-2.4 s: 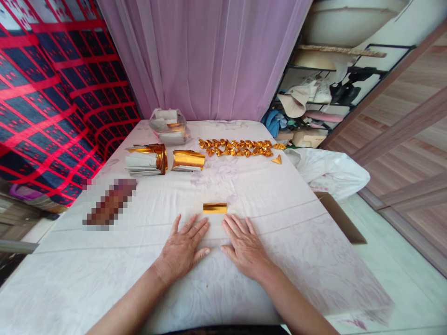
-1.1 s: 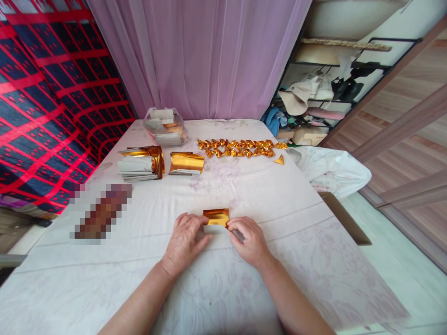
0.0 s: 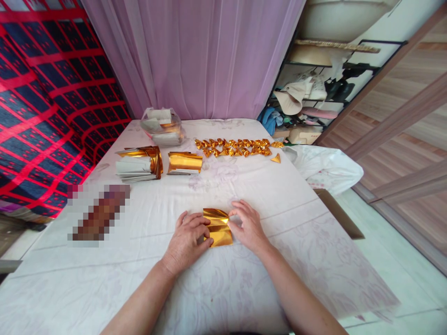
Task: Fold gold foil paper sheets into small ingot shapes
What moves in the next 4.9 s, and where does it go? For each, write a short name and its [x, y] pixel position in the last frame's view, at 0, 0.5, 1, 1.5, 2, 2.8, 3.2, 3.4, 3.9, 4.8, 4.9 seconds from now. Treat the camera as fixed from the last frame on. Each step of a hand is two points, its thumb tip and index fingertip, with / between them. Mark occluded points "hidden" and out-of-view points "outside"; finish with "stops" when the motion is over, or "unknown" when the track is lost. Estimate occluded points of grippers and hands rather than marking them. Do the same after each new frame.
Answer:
gold foil paper sheet: [219, 227] [218, 229] [219, 221] [217, 216] [208, 217] [210, 214] [212, 222] [213, 224] stops
left hand: [210, 239]/[208, 240] [209, 239]/[209, 237] [206, 232]/[207, 228] [207, 226]/[211, 218] [213, 228]/[213, 216] [199, 216]/[196, 218] [201, 219]/[197, 214] [199, 222]/[197, 212] [208, 233]/[214, 228] [220, 244]/[218, 222] [220, 244]/[218, 222]
right hand: [232, 221]/[228, 216] [232, 221]/[228, 211] [231, 214]/[230, 205] [229, 212]/[230, 200] [218, 216]/[217, 204] [226, 208]/[226, 198] [221, 214]/[222, 216] [223, 214]/[222, 216] [225, 215]/[223, 208] [231, 235]/[220, 228] [229, 239]/[220, 227]

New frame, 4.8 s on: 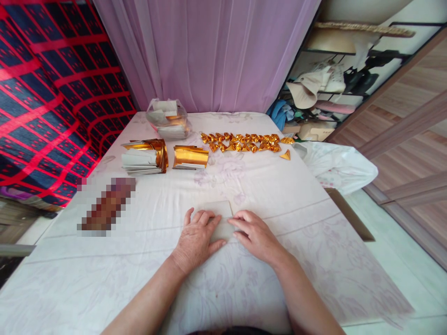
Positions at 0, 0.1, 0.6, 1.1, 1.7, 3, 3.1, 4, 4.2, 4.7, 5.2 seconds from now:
left hand: [225, 240]/[223, 218] [225, 240]/[223, 218] [224, 238]/[222, 219] [219, 233]/[221, 221] [213, 225]/[214, 225] [211, 224]/[217, 218] stops
right hand: [237, 232]/[225, 224] [234, 235]/[225, 223] [231, 230]/[226, 224] [235, 229]/[226, 225] [232, 221]/[231, 224] [231, 214]/[233, 219] stops

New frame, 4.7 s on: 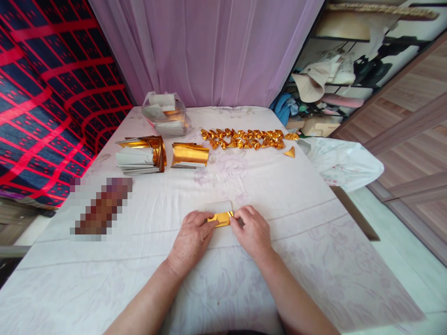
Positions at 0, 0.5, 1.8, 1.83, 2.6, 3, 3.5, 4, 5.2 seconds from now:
right hand: [235, 217]/[235, 221] [234, 215]/[235, 221] [235, 216]/[235, 220] [235, 216]/[235, 220] [235, 216]/[233, 218] [232, 219]/[233, 218] [232, 222]/[233, 218] [240, 222]/[232, 218] [226, 223]/[223, 224]

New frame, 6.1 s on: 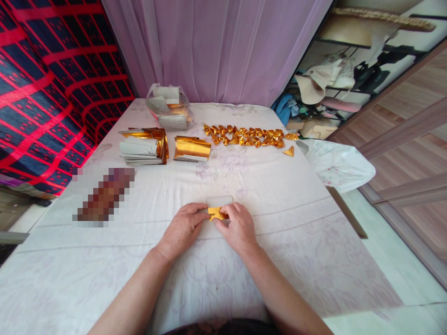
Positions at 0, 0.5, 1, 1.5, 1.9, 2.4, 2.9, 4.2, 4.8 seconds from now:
left hand: [201, 218]/[211, 217] [199, 218]/[212, 214] [198, 218]/[213, 215] [198, 218]/[212, 215] [203, 220]/[211, 216] [210, 223]/[217, 217] [215, 223]/[218, 218] stops
right hand: [219, 217]/[221, 216] [215, 216]/[221, 215] [218, 218]/[221, 215] [232, 218]/[224, 214] [240, 217]/[230, 217] [230, 223]/[221, 215] [230, 224]/[220, 216] [229, 221]/[225, 220] [229, 218]/[227, 220]

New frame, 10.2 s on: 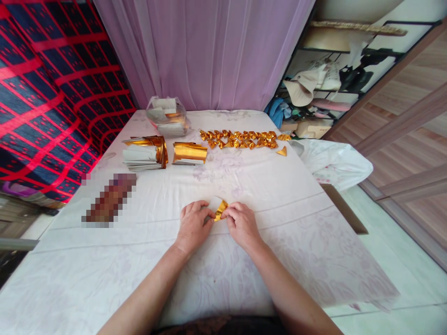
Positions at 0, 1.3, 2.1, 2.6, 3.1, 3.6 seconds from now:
gold foil paper sheet: [221, 210] [220, 207] [208, 219] [210, 213] stops
right hand: [230, 216]/[222, 218] [234, 215]/[223, 205] [214, 226]/[209, 225] [214, 224]/[211, 222] [216, 223]/[214, 223] [218, 218]/[218, 222]

